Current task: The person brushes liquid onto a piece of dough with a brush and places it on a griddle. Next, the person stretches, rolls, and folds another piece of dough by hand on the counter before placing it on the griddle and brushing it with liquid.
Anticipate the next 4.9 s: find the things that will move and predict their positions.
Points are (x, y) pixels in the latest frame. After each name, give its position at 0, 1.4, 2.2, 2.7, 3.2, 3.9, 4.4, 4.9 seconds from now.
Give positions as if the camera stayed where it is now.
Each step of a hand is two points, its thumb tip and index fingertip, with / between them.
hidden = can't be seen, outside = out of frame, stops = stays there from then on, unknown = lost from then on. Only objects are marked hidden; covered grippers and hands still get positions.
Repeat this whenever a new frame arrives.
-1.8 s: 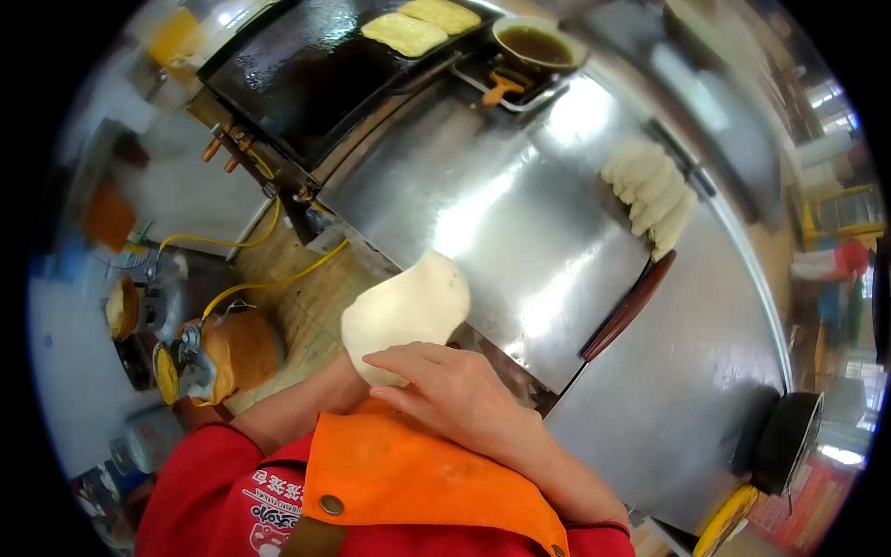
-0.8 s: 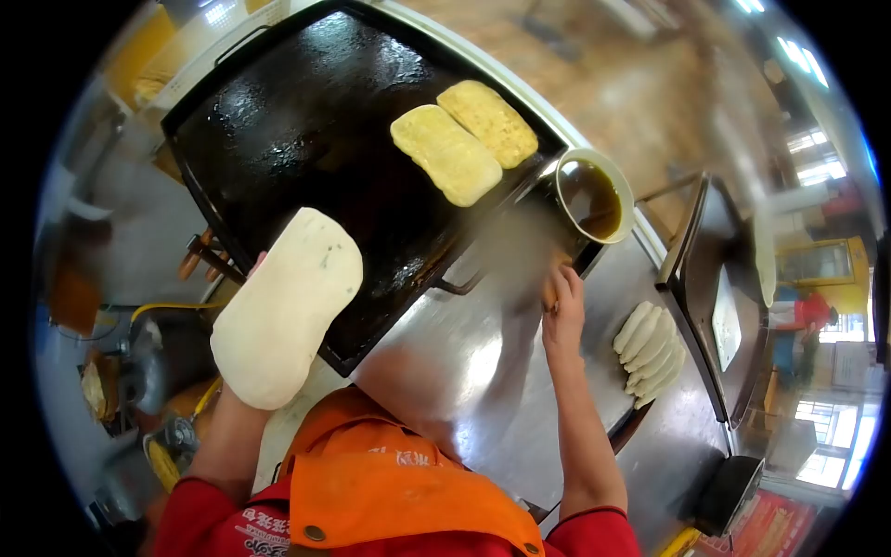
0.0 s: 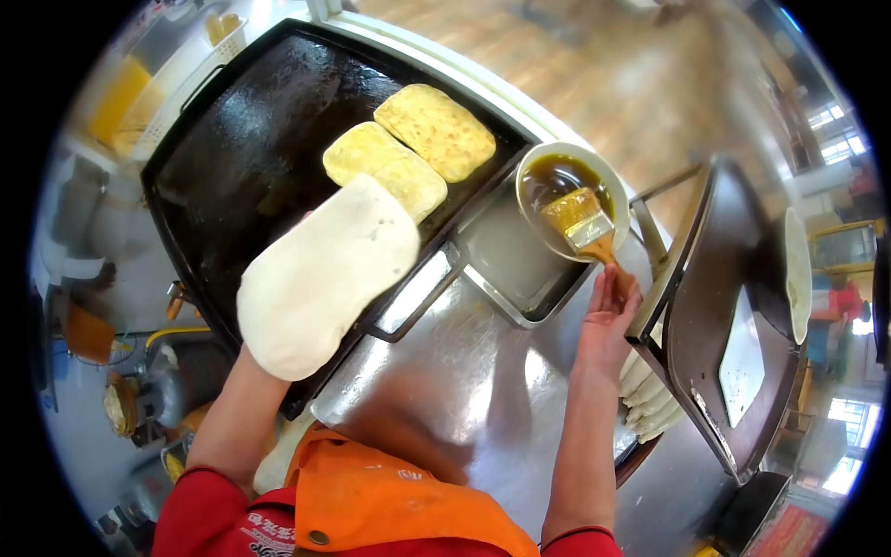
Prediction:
flat oblong dough sheet: (329, 276) (241, 265) (308, 237) stops
wooden-handled basting brush: (593, 238) (323, 234) (378, 269) (380, 269) (337, 226) (260, 200) (281, 236) (286, 286)
left hand: (303, 242)/(331, 210) (219, 212)/(253, 210) (307, 228)/(297, 188) (312, 227)/(311, 187) (190, 275)/(178, 230) (177, 364)/(159, 335) (186, 355)/(171, 324) (204, 402)/(183, 371)
right hand: (639, 287)/(630, 272) (368, 206)/(368, 200) (430, 286)/(434, 276) (431, 291)/(430, 284) (369, 238)/(372, 225) (276, 217)/(286, 200) (292, 258)/(273, 242) (304, 338)/(283, 326)

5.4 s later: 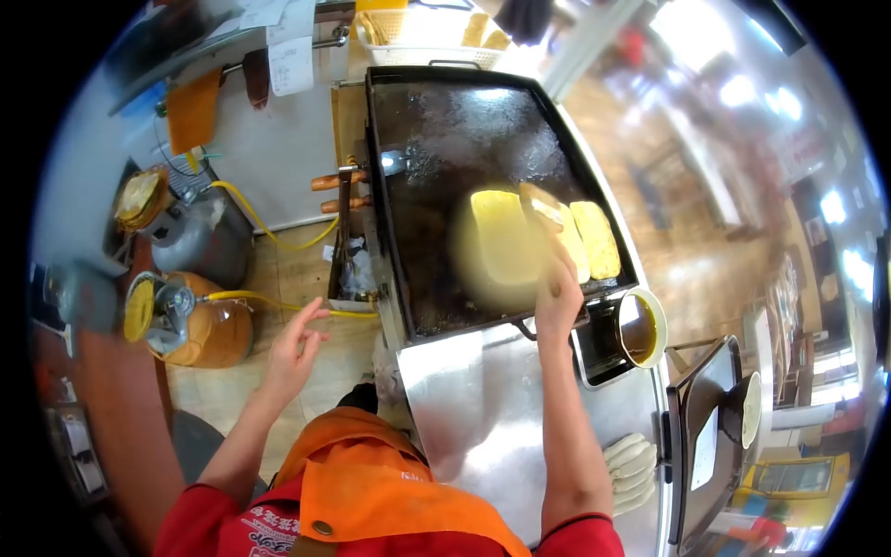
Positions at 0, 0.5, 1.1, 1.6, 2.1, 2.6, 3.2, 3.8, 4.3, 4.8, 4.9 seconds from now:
wooden-handled basting brush: (547, 227) (535, 287) (525, 305) (529, 292) (546, 291) (520, 277) (521, 276) (579, 377) (595, 364) stops
left hand: (314, 338)/(318, 299) (319, 362)/(323, 327) (335, 363)/(342, 333) (342, 370)/(353, 354) (347, 357)/(356, 346) (350, 343)/(359, 335) (354, 339)/(362, 333) (385, 391)/(376, 398) (517, 438)/(537, 426) stops
right hand: (537, 268)/(538, 251) (525, 329)/(523, 316) (517, 341)/(510, 326) (524, 325)/(521, 310) (538, 324)/(539, 311) (517, 312)/(518, 295) (518, 315)/(518, 300) (574, 384)/(590, 371) (626, 454)/(644, 446) (642, 456)/(651, 449) (645, 457)/(652, 450)

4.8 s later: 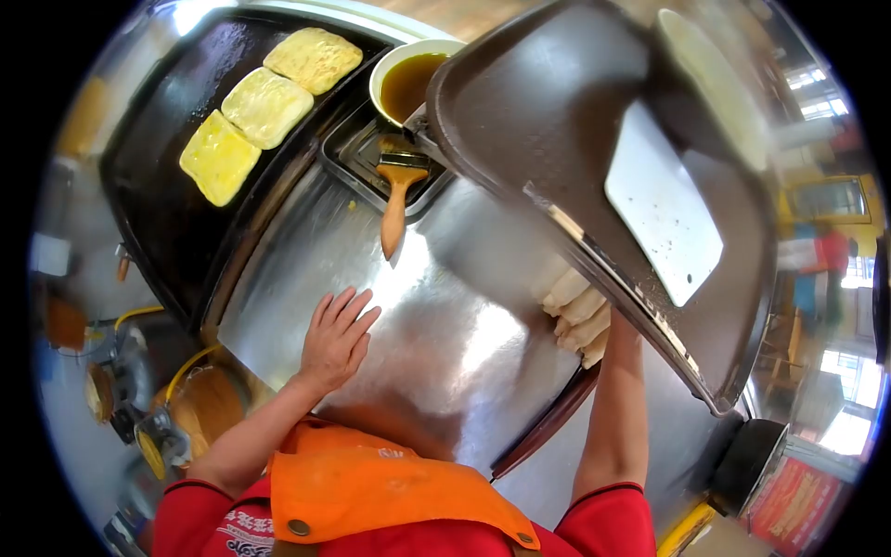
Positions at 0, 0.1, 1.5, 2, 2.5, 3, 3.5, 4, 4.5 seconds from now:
elongated piece of dough: hidden hidden (374, 381) (391, 403) (410, 374) (415, 353) (416, 359) (393, 366) (390, 374)
left hand: (363, 335)/(374, 311) (362, 335)/(374, 310) (366, 417)/(394, 395) (345, 417)/(382, 411) (428, 412)/(448, 367) (437, 361)/(452, 318) (422, 346)/(437, 307) (388, 375)/(400, 332) (351, 379)/(368, 342)
right hand: (610, 244)/(619, 228) (613, 243)/(621, 228) (391, 413)/(416, 388) (391, 427)/(403, 400) (398, 395)/(422, 361) (428, 358)/(457, 329) (430, 361)/(470, 332) (377, 376)/(410, 339) (407, 406)/(435, 372)

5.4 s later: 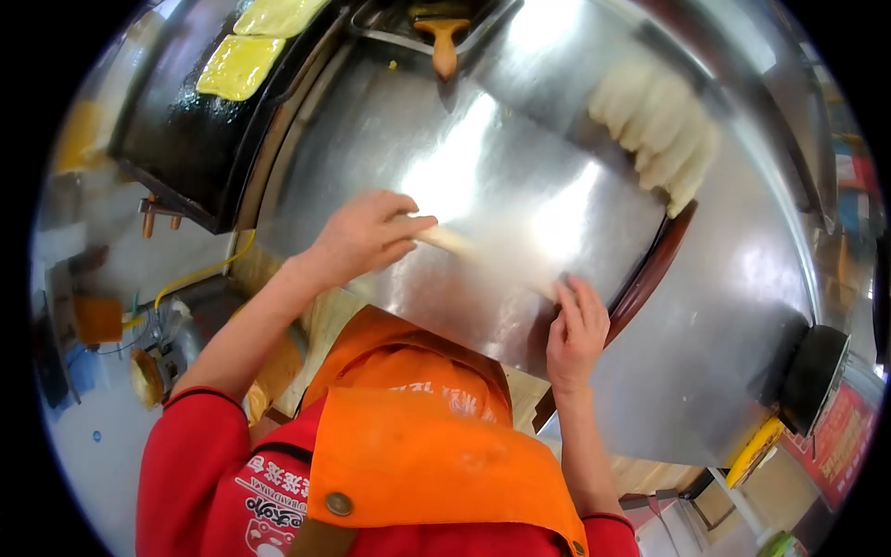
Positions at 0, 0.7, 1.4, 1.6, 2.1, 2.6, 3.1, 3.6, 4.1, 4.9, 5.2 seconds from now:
elongated piece of dough: (484, 259) (483, 262) (486, 258) (487, 255) (491, 261) (492, 261) (484, 255) (485, 258) (484, 254) (491, 256) (470, 241)
dark wooden rolling pin: (650, 277) (650, 277) (650, 277) (650, 277) (650, 277) (650, 277) (650, 277) (650, 277) (650, 277) (615, 270) (457, 241)
left hand: (407, 238)/(429, 218) (476, 184)/(477, 138) (514, 205)/(530, 165) (495, 195)/(506, 152) (465, 188)/(472, 143) (470, 196)/(486, 151) (514, 208)/(531, 171) (464, 202)/(477, 157) (457, 204)/(465, 155) (442, 190)/(449, 143) (372, 153)/(368, 99)
right hand: (563, 307)/(563, 281) (543, 230)/(576, 198) (516, 210)/(531, 177) (521, 221)/(537, 186) (556, 238)/(581, 204) (557, 241)/(579, 208) (507, 213)/(524, 182) (533, 233)/(560, 197) (554, 252)/(580, 221) (582, 327)/(587, 321) (516, 305)/(524, 269)

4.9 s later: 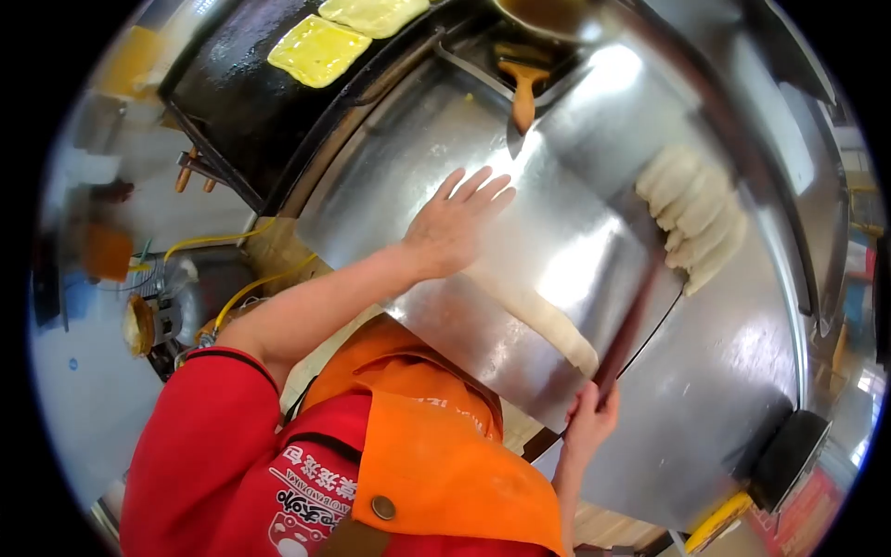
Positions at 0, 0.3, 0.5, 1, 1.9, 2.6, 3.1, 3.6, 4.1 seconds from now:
elongated piece of dough: (518, 299) (502, 285) stops
dark wooden rolling pin: (626, 334) (494, 281) (485, 285) (483, 278) (494, 238) (464, 280) (516, 296) (536, 289) (508, 320)
left hand: (490, 230)/(507, 187) (443, 184)/(451, 131) (452, 219)/(463, 174) (452, 208)/(464, 166) (465, 160)/(466, 112) (429, 256)/(444, 201) (504, 258)/(530, 210) (529, 226)/(546, 184) (467, 304)/(496, 287)
right hand: (587, 381)/(592, 376) (534, 351)/(550, 320) (514, 317)/(543, 275) (516, 297)/(554, 260) (534, 220)/(579, 191) (472, 296)/(507, 256) (565, 319)/(597, 295) (593, 279)/(628, 263) (545, 341)/(584, 315)

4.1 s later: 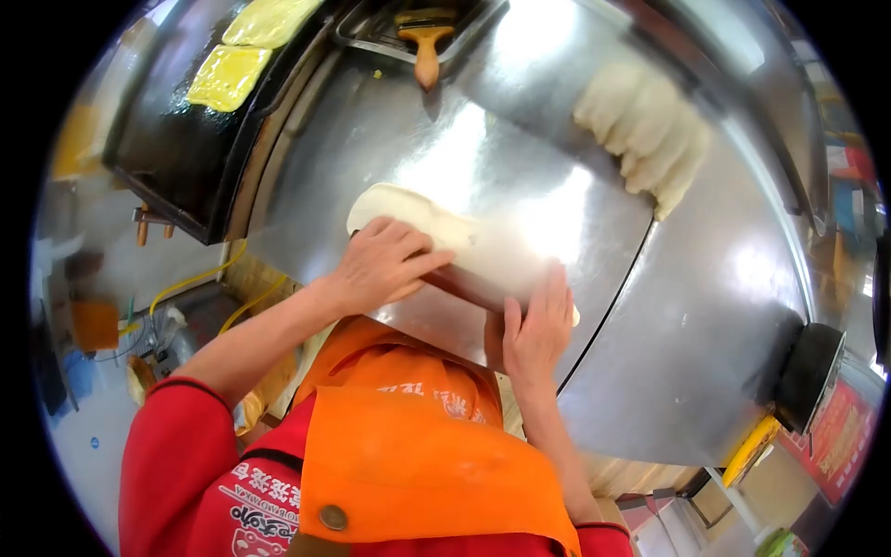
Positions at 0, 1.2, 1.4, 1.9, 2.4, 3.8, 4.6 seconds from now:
dark wooden rolling pin: (462, 285) (523, 275) (523, 270) (488, 297) (484, 280) (442, 241) (419, 268)
left hand: (419, 279)/(443, 255) (536, 256)/(560, 209) (549, 257)/(576, 211) (484, 305)/(519, 268) (480, 274)/(495, 215) (401, 223)/(401, 169) (366, 270)/(374, 231)
right hand: (510, 300)/(546, 264) (599, 283)/(629, 262) (610, 273)/(637, 253) (570, 313)/(595, 285) (554, 289)/(579, 259) (488, 261)/(526, 219) (474, 300)/(471, 260)

